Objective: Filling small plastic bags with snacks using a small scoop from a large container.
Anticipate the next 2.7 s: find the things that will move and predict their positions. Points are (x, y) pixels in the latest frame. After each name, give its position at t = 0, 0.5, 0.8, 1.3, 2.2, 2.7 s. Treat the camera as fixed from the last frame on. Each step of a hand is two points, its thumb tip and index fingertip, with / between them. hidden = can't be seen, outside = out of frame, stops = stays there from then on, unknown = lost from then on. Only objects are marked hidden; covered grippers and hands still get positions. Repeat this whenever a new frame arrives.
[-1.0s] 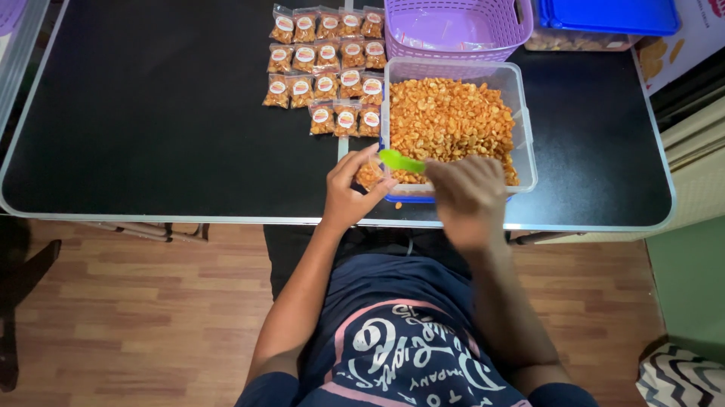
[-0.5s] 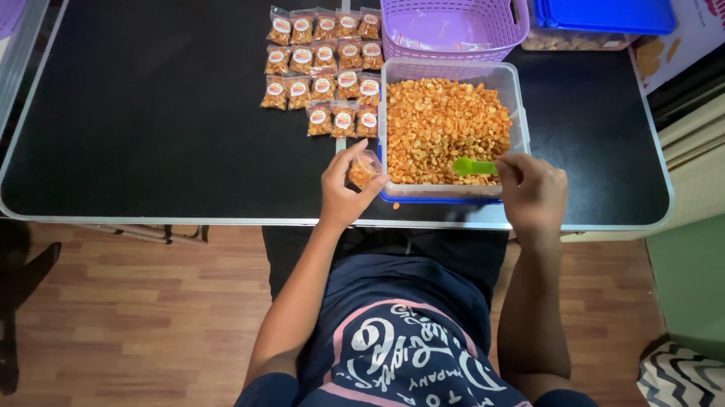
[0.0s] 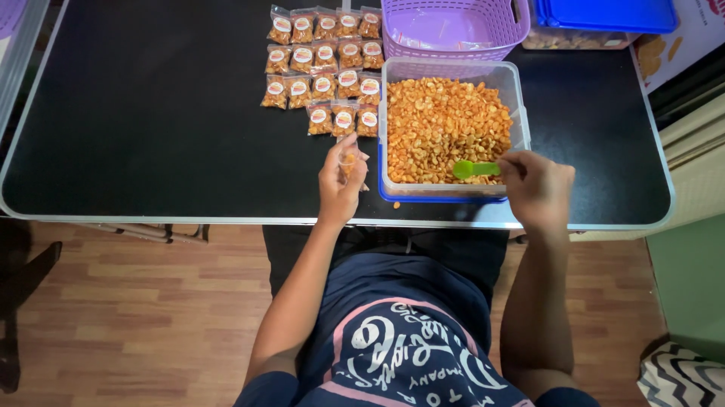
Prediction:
green plastic scoop: (476, 168) (467, 168) (465, 170) (451, 168) (443, 171) (443, 160)
small clear plastic snack bag: (349, 165) (355, 164) (358, 166) (363, 169) stops
left hand: (365, 162)/(356, 137) (374, 166)/(358, 139) (380, 170)/(363, 140) (389, 177)/(372, 142) stops
right hand: (502, 159)/(502, 157) (491, 160)/(490, 157) (493, 161)/(490, 158) (473, 161)/(470, 159) (466, 159)/(462, 155) (472, 146)/(470, 153)

